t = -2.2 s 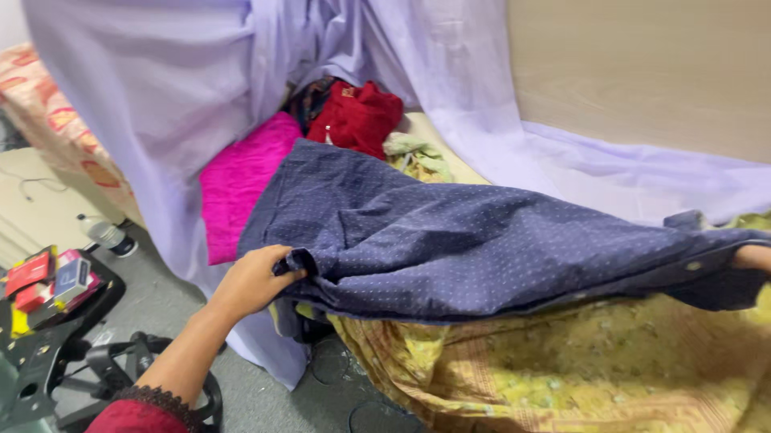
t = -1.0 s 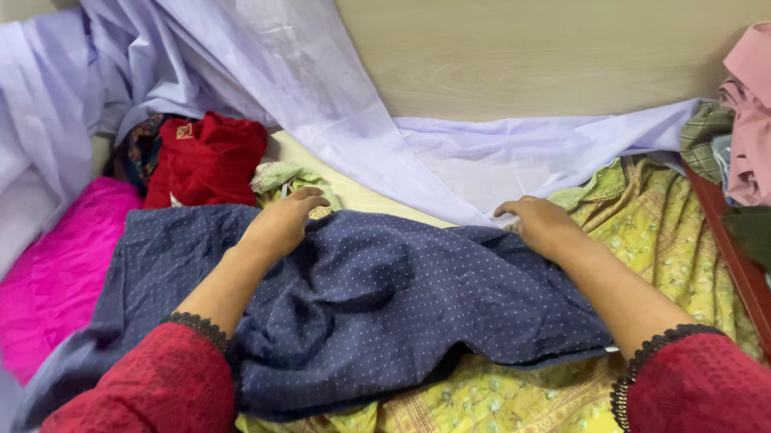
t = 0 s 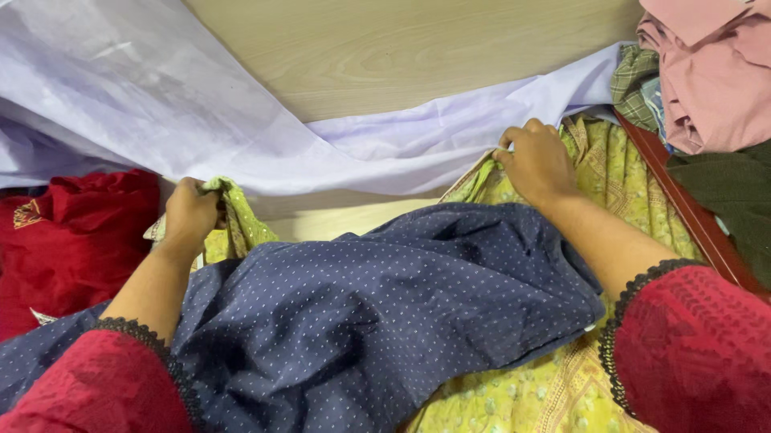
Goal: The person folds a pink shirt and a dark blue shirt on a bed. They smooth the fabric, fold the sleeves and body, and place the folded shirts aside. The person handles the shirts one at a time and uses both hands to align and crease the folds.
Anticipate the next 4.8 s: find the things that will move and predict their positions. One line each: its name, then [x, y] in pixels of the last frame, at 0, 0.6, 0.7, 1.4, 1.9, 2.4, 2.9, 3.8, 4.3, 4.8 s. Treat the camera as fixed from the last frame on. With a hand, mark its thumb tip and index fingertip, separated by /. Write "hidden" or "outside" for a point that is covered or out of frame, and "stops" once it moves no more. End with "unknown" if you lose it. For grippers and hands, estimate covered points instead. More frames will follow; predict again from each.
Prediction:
dark blue dotted shirt: [337, 319] [337, 319] [337, 319] [337, 319] [283, 301] [244, 246] [159, 78] [410, 163] [347, 124] [399, 244]
yellow-green patterned sheet: [518, 391] [485, 362] [486, 344] outside stops
left hand: [214, 192]/[211, 189] [121, 130]/[124, 121] [116, 124]/[111, 114] [319, 284]/[285, 228] [317, 339]/[278, 247] [272, 269]/[311, 250] [52, 203]/[99, 174] [218, 262]/[243, 235] outside [148, 395]/[113, 378]
right hand: [495, 157]/[503, 148] [571, 88]/[580, 91] [594, 67]/[607, 67] [490, 270]/[492, 194] [486, 184]/[467, 160] [442, 146]/[419, 136] [551, 236]/[587, 175] [641, 212]/[698, 190] [681, 92]/[736, 48] [626, 309]/[681, 228]

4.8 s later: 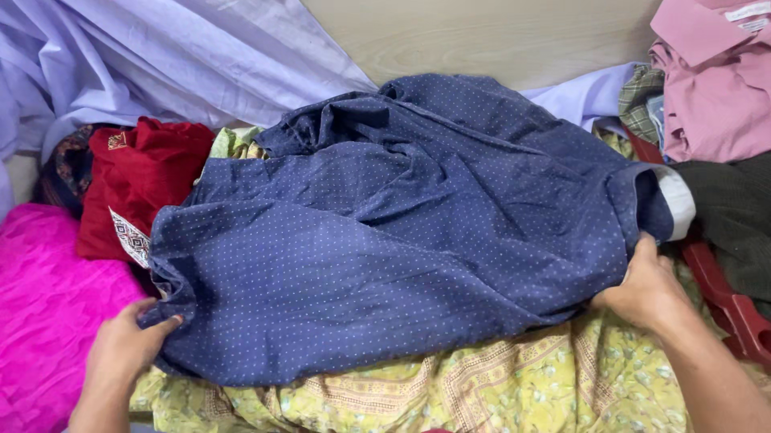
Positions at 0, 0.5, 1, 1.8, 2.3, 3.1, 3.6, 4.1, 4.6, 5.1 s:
dark blue dotted shirt: [404, 229] [401, 244] [400, 243] [396, 246] [392, 234] [415, 246] [415, 233] [409, 241] [433, 247] [426, 260]
left hand: [175, 313]/[149, 296] [209, 270]/[153, 248] [162, 274]/[149, 266] [158, 313]/[135, 320] [135, 313]/[135, 316] [147, 311]/[110, 275] [246, 241]/[250, 202] [251, 257]/[255, 248] [242, 263]/[231, 265] [196, 324]/[193, 318]
right hand: [590, 294]/[645, 229] [521, 259]/[543, 217] [521, 277]/[533, 253] [545, 266]/[579, 245] [612, 255]/[620, 259] [654, 295]/[725, 266] [566, 226]/[592, 174] [550, 216]/[569, 208] [650, 228]/[648, 246] [649, 304]/[660, 318]

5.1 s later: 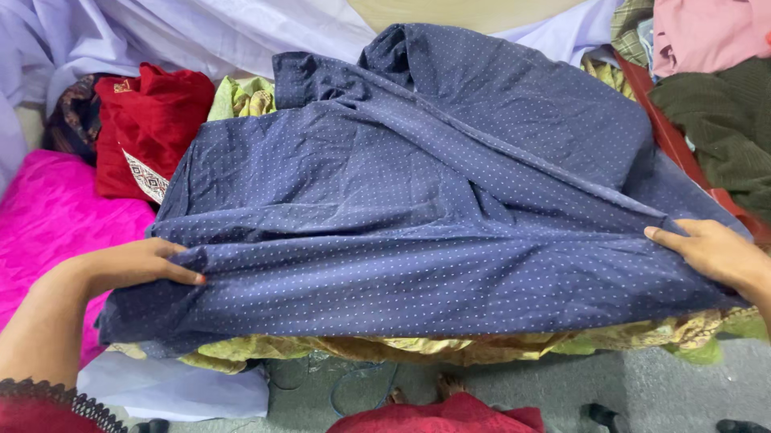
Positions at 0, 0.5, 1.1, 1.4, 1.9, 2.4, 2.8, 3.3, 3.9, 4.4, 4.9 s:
dark blue dotted shirt: [428, 204] [422, 199] [407, 206] [408, 200] [415, 200] [422, 198] [434, 197] [429, 190] [445, 192] stops
left hand: [200, 281]/[196, 277] [166, 260]/[175, 254] [160, 234]/[164, 219] [117, 214]/[137, 195] [181, 227]/[186, 206] [288, 264]/[263, 238] [249, 267]/[214, 244] [252, 265]/[189, 239] [414, 152]/[389, 125] [454, 83]/[476, 37] [441, 82]/[459, 44]
right hand: [649, 234]/[658, 248] [569, 215]/[582, 170] [516, 128]/[522, 121] [535, 90]/[534, 87] [517, 138]/[543, 112] [524, 233]/[538, 199] [619, 232]/[642, 199] [614, 214]/[654, 179] [564, 140]/[538, 157] [554, 158]/[534, 167] [555, 154]/[538, 161]

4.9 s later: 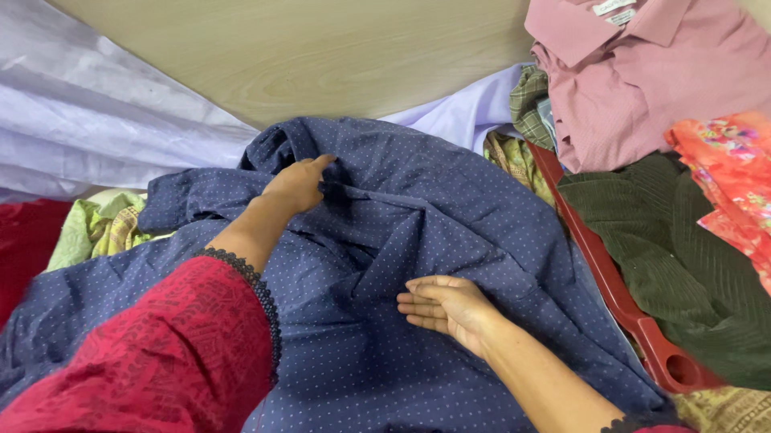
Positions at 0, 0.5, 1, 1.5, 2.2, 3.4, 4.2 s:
dark blue dotted shirt: [349, 295] [358, 300] [346, 298] [320, 316] [314, 311] [333, 312] [332, 315]
left hand: [316, 195]/[332, 154] [281, 131]/[293, 127] [259, 153]/[272, 127] [196, 134]/[206, 134] [86, 390]/[70, 375] outside outside
right hand: [416, 285]/[405, 287] [416, 280]/[404, 283] [408, 283]/[383, 285] [402, 264]/[367, 286] [460, 263]/[372, 294] [469, 355]/[458, 335] [468, 315]/[452, 303]

